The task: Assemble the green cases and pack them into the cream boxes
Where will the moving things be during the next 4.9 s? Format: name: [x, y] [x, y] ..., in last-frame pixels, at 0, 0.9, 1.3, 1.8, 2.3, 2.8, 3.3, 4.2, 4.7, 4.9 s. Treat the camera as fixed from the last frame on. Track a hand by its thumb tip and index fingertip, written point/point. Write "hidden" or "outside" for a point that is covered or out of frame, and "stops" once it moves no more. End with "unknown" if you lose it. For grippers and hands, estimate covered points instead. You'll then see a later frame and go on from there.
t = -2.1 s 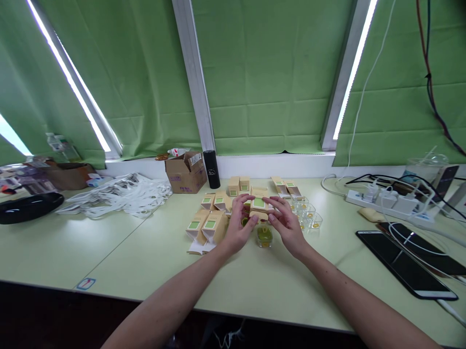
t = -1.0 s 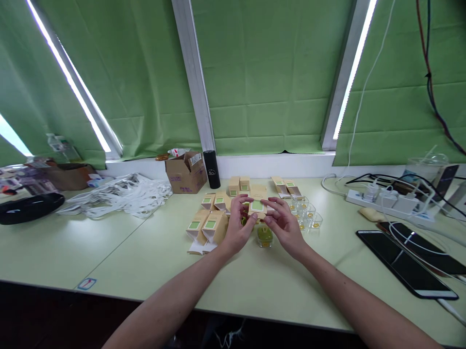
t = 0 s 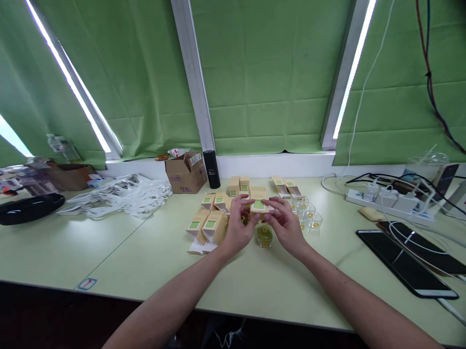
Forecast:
cream box with green label: [259, 207] [258, 194] [250, 199] [245, 211] [255, 241] [256, 242] [256, 237] [258, 242] stops
clear case with green lid and loop: [264, 236] [264, 236] [264, 236] [265, 235] [272, 230] [272, 229] [275, 210] [261, 218] [262, 223] [260, 228]
left hand: [259, 213]/[254, 204] [249, 207]/[250, 195] [251, 205]/[240, 193] [240, 215]/[240, 200] [248, 249]/[250, 224] [243, 215]/[244, 213] [249, 236]/[257, 237] [252, 224]/[254, 215] [243, 234]/[253, 210] [244, 234]/[253, 210]
right hand: [266, 215]/[263, 203] [269, 219]/[272, 191] [268, 222]/[260, 220] [268, 240]/[262, 229] [275, 235]/[272, 228] [274, 235]/[273, 229] [276, 210]/[275, 203] [266, 224]/[262, 210] [267, 228]/[261, 216] [266, 232]/[261, 223]

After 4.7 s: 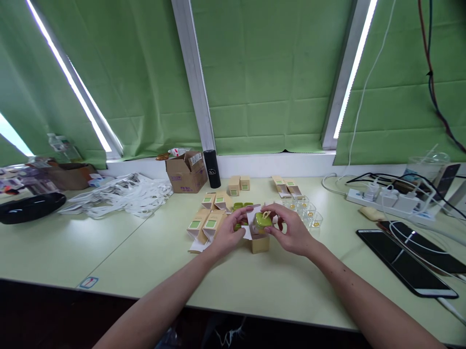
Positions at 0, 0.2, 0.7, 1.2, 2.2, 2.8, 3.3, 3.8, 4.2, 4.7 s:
clear case with green lid and loop: [262, 222] [260, 227] [257, 231] [259, 234] [260, 235] [260, 235] hidden hidden hidden hidden
left hand: [244, 233]/[253, 210] [244, 233]/[253, 209] [244, 233]/[254, 208] [246, 233]/[255, 208] [252, 228]/[255, 210] [256, 231]/[251, 215] [255, 231]/[247, 215] [255, 230]/[253, 228] [253, 229]/[254, 228] [250, 235]/[253, 232]
right hand: [267, 227]/[261, 215] [266, 232]/[261, 222] [264, 227]/[259, 231] [261, 229]/[259, 234] [267, 222]/[268, 214] [263, 224]/[266, 214] [261, 226]/[264, 215] [264, 228]/[263, 222] [266, 229]/[265, 229] [266, 233]/[267, 233]

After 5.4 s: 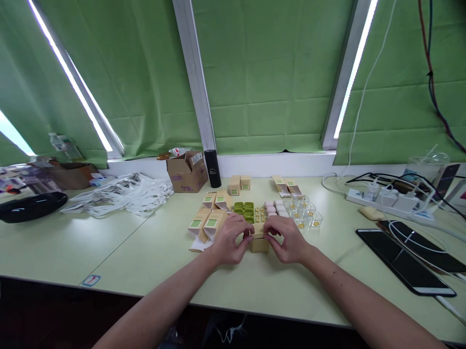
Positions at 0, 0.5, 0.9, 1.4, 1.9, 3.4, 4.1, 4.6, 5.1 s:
cream box with green label: [259, 239] [259, 238] [261, 237] [263, 237] [263, 237] [252, 194] [250, 193] [246, 184] [246, 184]
left hand: [250, 237]/[252, 237] [248, 237]/[253, 240] [241, 228]/[248, 231] [243, 231]/[253, 225] [246, 232]/[252, 234] [251, 199]/[258, 182] [248, 193]/[251, 187] [262, 201]/[256, 194] [260, 197]/[253, 189]
right hand: [269, 238]/[268, 238] [269, 239]/[270, 243] [277, 233]/[268, 221] [275, 238]/[265, 227] [281, 231]/[270, 223] [277, 216]/[275, 213] [274, 221]/[270, 216] stops

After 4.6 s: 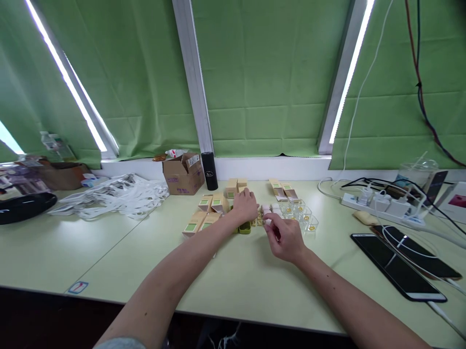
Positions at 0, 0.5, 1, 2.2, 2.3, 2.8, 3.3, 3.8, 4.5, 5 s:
green case lid: [245, 229] [245, 229] [245, 229] [245, 229] [245, 229] [245, 229] [246, 228] [254, 221] [255, 215] [257, 216]
left hand: [258, 205]/[252, 197] [256, 200]/[250, 193] [256, 198]/[250, 190] [238, 223]/[239, 228] [239, 225]/[240, 229] [240, 235]/[240, 239] [234, 236]/[238, 239] [245, 227]/[249, 232] [247, 221]/[251, 214] [251, 221]/[252, 223]
right hand: [268, 227]/[264, 221] [268, 228]/[264, 222] [268, 228]/[263, 222] [258, 251]/[254, 251] [258, 250]/[254, 251] [260, 250]/[253, 250] [259, 244]/[255, 244] [259, 228]/[256, 214] [258, 228]/[257, 207] [258, 226]/[257, 210]

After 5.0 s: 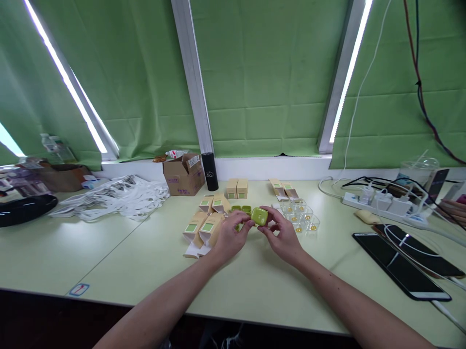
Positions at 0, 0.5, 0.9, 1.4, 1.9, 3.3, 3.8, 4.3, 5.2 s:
green case lid: [259, 216] [258, 216] [257, 221] [248, 214] [246, 212] [251, 215] [253, 217] [255, 220] [256, 225]
small pale yellow loop strap: hidden hidden hidden hidden [256, 223] [264, 215] [264, 215] [262, 221] [260, 225]
left hand: [253, 220]/[253, 223] [253, 227]/[256, 209] [251, 228]/[262, 212] [250, 222]/[246, 206] [251, 220]/[244, 205] [254, 224]/[249, 209] [255, 227]/[251, 211] [256, 229]/[254, 213] [258, 233]/[259, 217]
right hand: [260, 226]/[259, 210] [259, 225]/[260, 212] [257, 229]/[257, 214] [266, 227]/[258, 228] [270, 234]/[261, 233] [269, 212]/[267, 217] [265, 217]/[267, 215] [262, 223]/[264, 221] [264, 225]/[260, 227]

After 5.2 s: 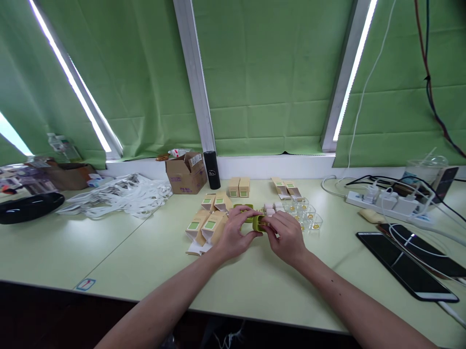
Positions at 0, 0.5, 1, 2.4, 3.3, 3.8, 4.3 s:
small pale yellow loop strap: [262, 223] [263, 225] [262, 224] [254, 217] stops
left hand: [260, 231]/[261, 215] [261, 233]/[261, 216] [261, 232]/[262, 215] [257, 220]/[253, 223] stops
right hand: [266, 223]/[262, 226] [266, 224]/[262, 229] [265, 227]/[260, 225] [266, 226]/[263, 212] stops

